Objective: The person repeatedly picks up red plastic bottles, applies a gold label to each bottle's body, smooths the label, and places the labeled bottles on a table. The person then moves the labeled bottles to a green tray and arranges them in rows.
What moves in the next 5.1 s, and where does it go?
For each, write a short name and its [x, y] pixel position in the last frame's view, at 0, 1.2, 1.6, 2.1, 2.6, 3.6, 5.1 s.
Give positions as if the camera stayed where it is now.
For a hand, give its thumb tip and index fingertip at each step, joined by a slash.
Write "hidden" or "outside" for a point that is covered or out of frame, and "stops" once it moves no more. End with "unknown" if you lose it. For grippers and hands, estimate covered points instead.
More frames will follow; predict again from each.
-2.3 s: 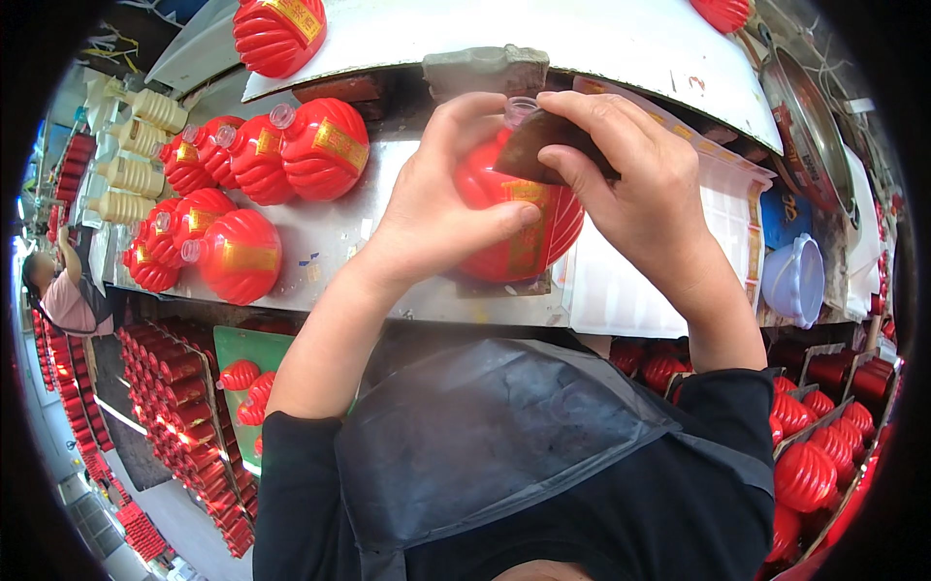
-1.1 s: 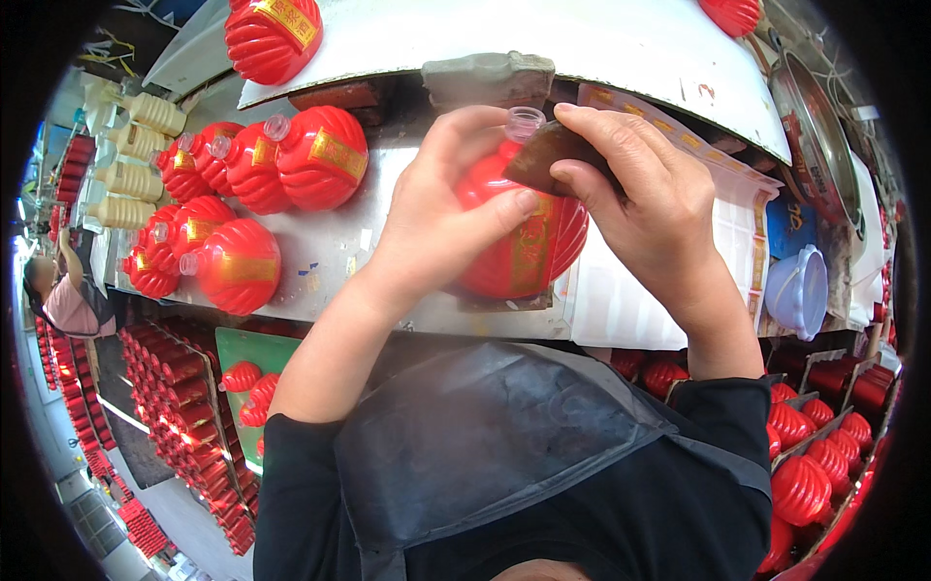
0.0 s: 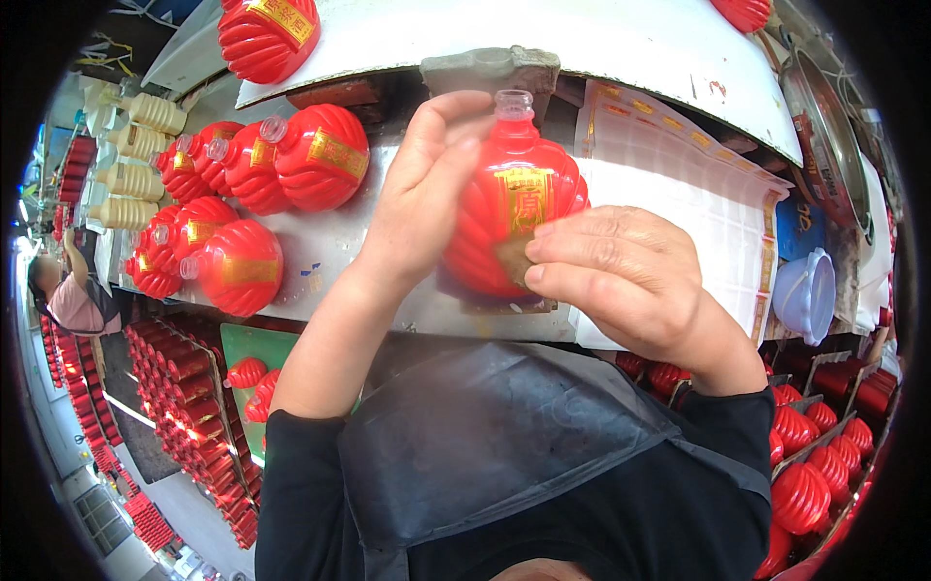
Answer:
red ribbed plastic bottle: [514, 215] [494, 256] [307, 264] [294, 262] stops
red ribbed plastic bottle: hidden outside outside outside outside [513, 167] [477, 160]
flat brown scraper card: [521, 259] [689, 205] [718, 135] outside outside [591, 270] [688, 329]
gold label with Chinese characters: hidden hidden hidden hidden hidden [777, 274] [754, 263]
left hand: [473, 137]/[485, 99] [473, 239]/[459, 183] [279, 255]/[258, 241] [252, 262]/[242, 251] [271, 264]/[256, 263] [510, 158]/[473, 97] [473, 219]/[438, 122]
right hand: [562, 262]/[553, 258] [705, 177]/[700, 147] [700, 77]/[685, 91] outside outside [551, 184]/[570, 131] [721, 292]/[725, 270]

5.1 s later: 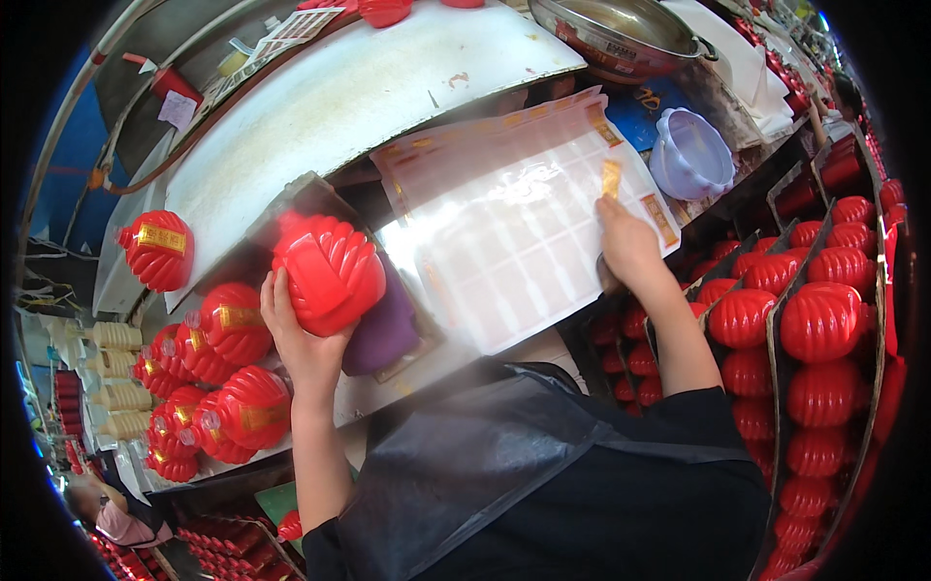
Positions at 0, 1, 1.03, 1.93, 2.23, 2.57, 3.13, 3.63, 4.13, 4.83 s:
flat brown scraper card: [607, 276] [569, 296] [555, 282] [390, 297] [389, 273] [390, 268] [418, 276] [408, 308] [415, 309] [416, 309]
gold label with Chinese characters: [611, 179] [498, 273] [475, 262] [272, 283] [263, 279] [261, 276] [256, 288] [278, 290] stops
left hand: [352, 313]/[281, 265] [325, 276]/[289, 247] [326, 277]/[287, 248] [329, 269]/[282, 242] [356, 285]/[281, 249] [355, 285]/[278, 241] [308, 279]/[289, 231] [336, 280]/[309, 232] [334, 284]/[318, 242] [338, 288]/[320, 243]
right hand: [611, 225]/[604, 204] [520, 265]/[523, 277] [502, 254]/[506, 267] [356, 271]/[321, 250] [345, 253]/[309, 229] [340, 252]/[306, 228] [344, 243]/[327, 207] [357, 285]/[318, 212] [350, 281]/[333, 216] [352, 284]/[325, 212]

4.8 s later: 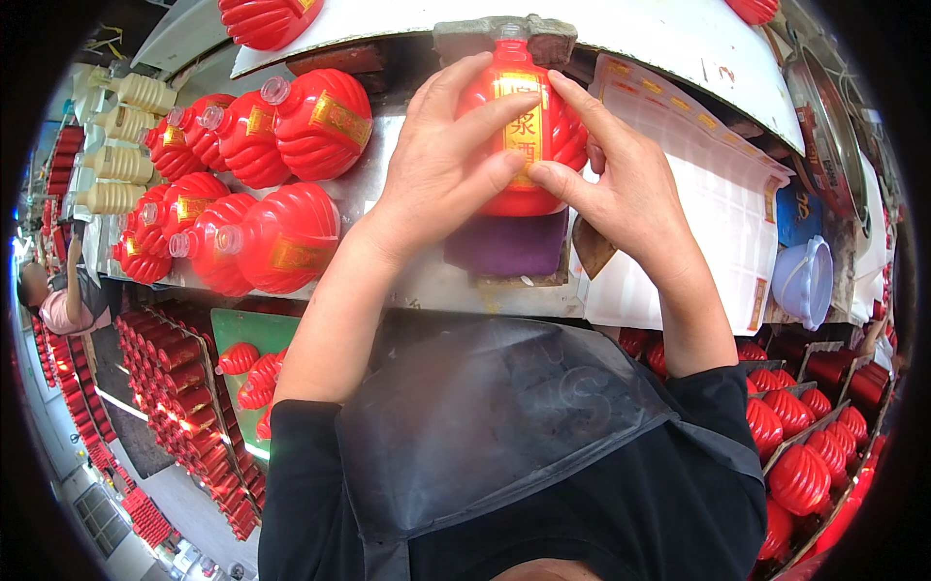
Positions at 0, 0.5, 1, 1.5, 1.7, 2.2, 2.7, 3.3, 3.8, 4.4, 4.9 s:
red ribbed plastic bottle: [518, 138] [516, 137] [512, 138] [512, 137] [512, 137] [515, 138] [521, 138] [520, 133] [516, 132] [519, 145] [522, 159]
flat brown scraper card: [594, 245] [613, 234] [604, 235] [590, 241] [591, 240] [600, 194] [608, 185] [514, 200] [517, 119] [516, 41] [533, 81]
gold label with Chinese characters: [522, 131] [524, 129] [519, 129] [519, 129] [518, 127] [521, 136] [524, 137] [522, 128] [521, 128] [525, 142] [527, 174]
left hand: [514, 160]/[533, 99] [467, 125]/[468, 72] [493, 141]/[465, 78] [514, 144]/[469, 80] [515, 145]/[463, 77] [529, 152]/[464, 59] [527, 159]/[511, 81] [463, 100]/[477, 66] [433, 83]/[467, 57] [531, 119]/[479, 30] [538, 157]/[472, 28]
right hand: [537, 168]/[555, 72] [564, 143]/[562, 82] [558, 142]/[561, 81] [530, 153]/[562, 81] [532, 154]/[563, 82] [544, 127]/[524, 80] [560, 93]/[537, 67] [543, 219]/[533, 217] [513, 211]/[492, 189] [524, 34]/[513, 6] [554, 83]/[543, 34]

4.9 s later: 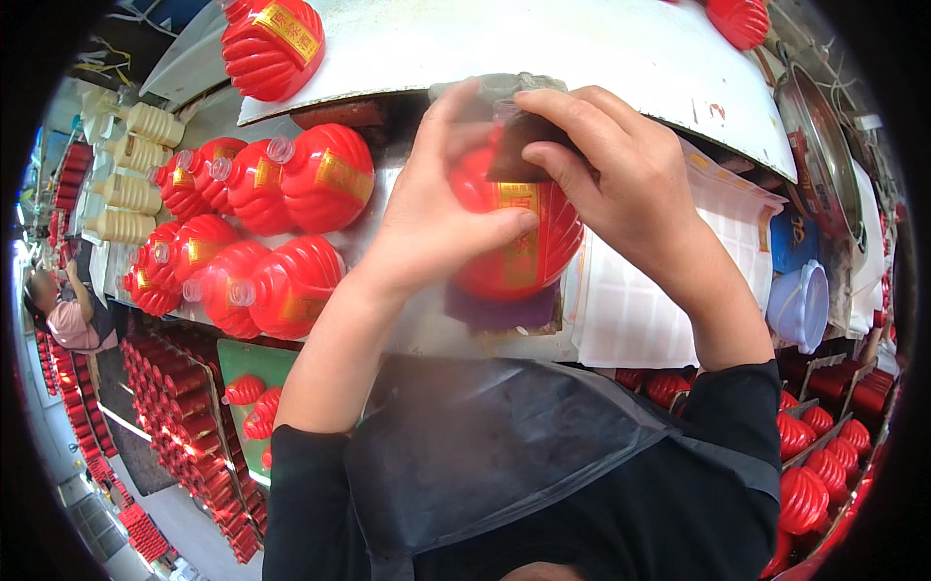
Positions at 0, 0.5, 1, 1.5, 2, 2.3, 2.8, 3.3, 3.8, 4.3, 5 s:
red ribbed plastic bottle: [515, 221] [514, 227] [516, 220] [511, 216] [516, 224] [516, 224] [505, 203] [508, 192] [514, 212] [519, 219] [512, 222]
flat brown scraper card: [524, 148] [517, 163] [551, 158] [546, 152] [541, 147] [544, 136] [514, 207] [542, 263] [540, 132] [517, 171] [526, 205]
gold label with Chinese characters: [519, 235] [519, 244] [517, 232] [511, 221] [519, 234] [523, 232] [516, 200] [510, 187] [519, 221] [527, 234] [519, 234]
left hand: [530, 219]/[467, 87] [534, 226]/[473, 93] [504, 153]/[485, 106] [490, 140]/[480, 112] [489, 145]/[480, 111] [528, 161]/[486, 108] [509, 120]/[479, 95] [493, 109]/[476, 95] [466, 130]/[482, 112] [468, 136]/[482, 114] [460, 137]/[476, 118]
right hand: [544, 148]/[532, 101] [535, 163]/[519, 114] [582, 175]/[581, 160] [546, 251]/[536, 248] [549, 143]/[546, 109] [567, 147]/[562, 123] [540, 251]/[532, 239] [549, 290]/[539, 290] [544, 144]/[537, 107] [531, 169]/[527, 137] [548, 222]/[542, 192]

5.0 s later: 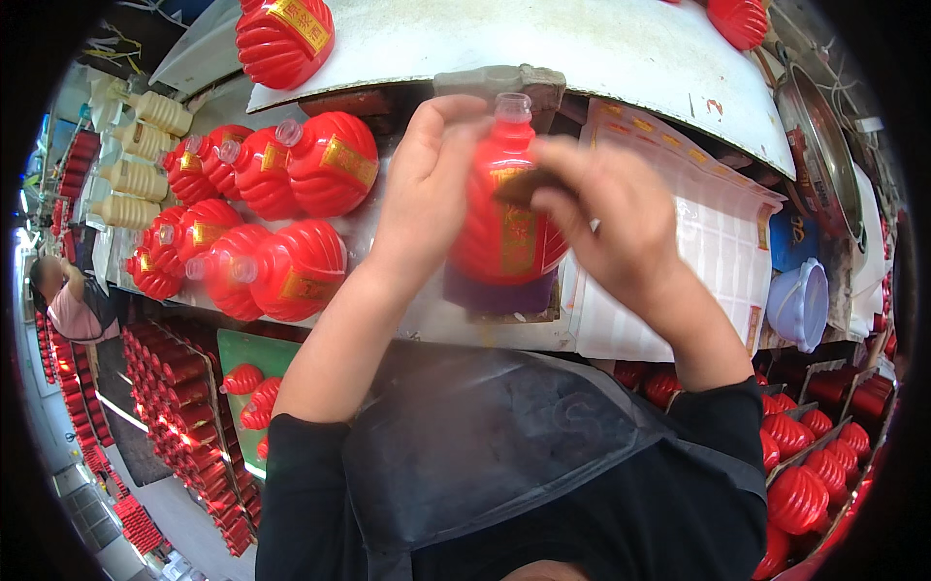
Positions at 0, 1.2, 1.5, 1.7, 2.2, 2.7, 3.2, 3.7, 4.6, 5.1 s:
red ribbed plastic bottle: [512, 211] [372, 20] [360, 14] [362, 24] [368, 22] [374, 13] stops
red ribbed plastic bottle: hidden outside outside outside outside [661, 101] [517, 196] [495, 194] [485, 183] [511, 184]
flat brown scraper card: [524, 186] [747, 107] [709, 31] outside outside [756, 118] [585, 201] [589, 308] [669, 346] [673, 333]
gold label with Chinese characters: [518, 222] [398, 20] [382, 7] [385, 15] [392, 12] outside stops
gold label with Chinese characters: [762, 232] [762, 232] [762, 232] [762, 232] [762, 232] [762, 232] [762, 232] [762, 232] [717, 263] [666, 316]
left hand: [462, 124]/[478, 107] outside outside outside outside [570, 140]/[529, 12] [515, 160]/[494, 118] [482, 167]/[456, 117] [457, 151]/[451, 115] [495, 181]/[460, 120]
right hand: [545, 204]/[539, 172] [748, 70]/[735, 76] outside outside outside [684, 3]/[712, 16] [551, 128]/[556, 107] [596, 240]/[613, 200] [694, 310]/[701, 277] [635, 357]/[653, 331]

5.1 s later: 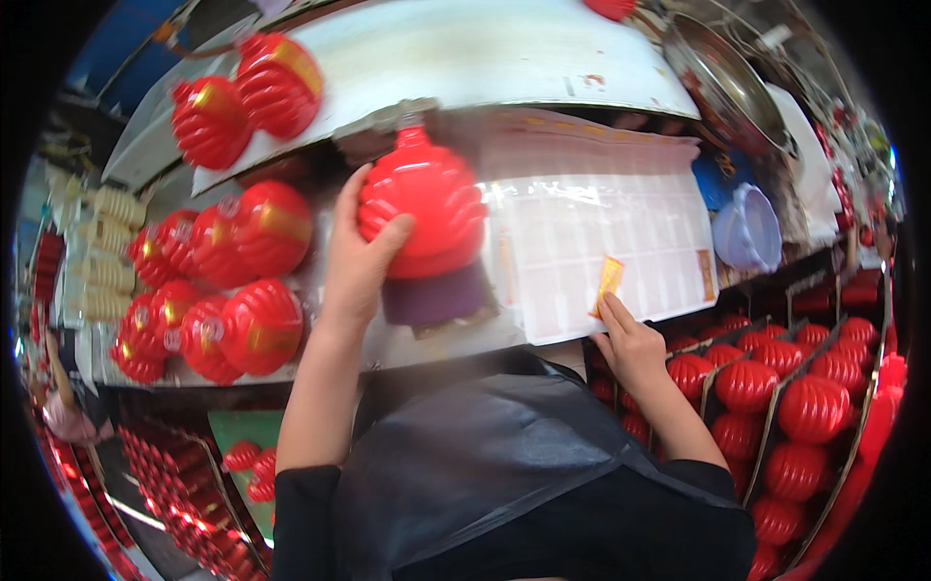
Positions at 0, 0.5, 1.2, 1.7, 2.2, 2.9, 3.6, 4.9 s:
flat brown scraper card: [621, 300] [607, 272] [542, 253] [491, 239] [512, 227] [511, 268] stops
gold label with Chinese characters: [608, 286] [538, 210] [397, 200] [410, 195] [410, 199] stops
left hand: [403, 208]/[368, 165] [423, 226]/[375, 178] [420, 179]/[383, 152] [440, 229]/[368, 161] [419, 216]/[398, 159] [427, 222]/[419, 171] [403, 211]/[384, 161] [430, 227]/[374, 163]
right hand: [596, 336]/[605, 305] [560, 212]/[552, 222] [458, 285]/[447, 259] [436, 200]/[410, 158] [441, 181]/[423, 141] [445, 228]/[436, 148] [444, 217]/[440, 143] [444, 215]/[443, 152]

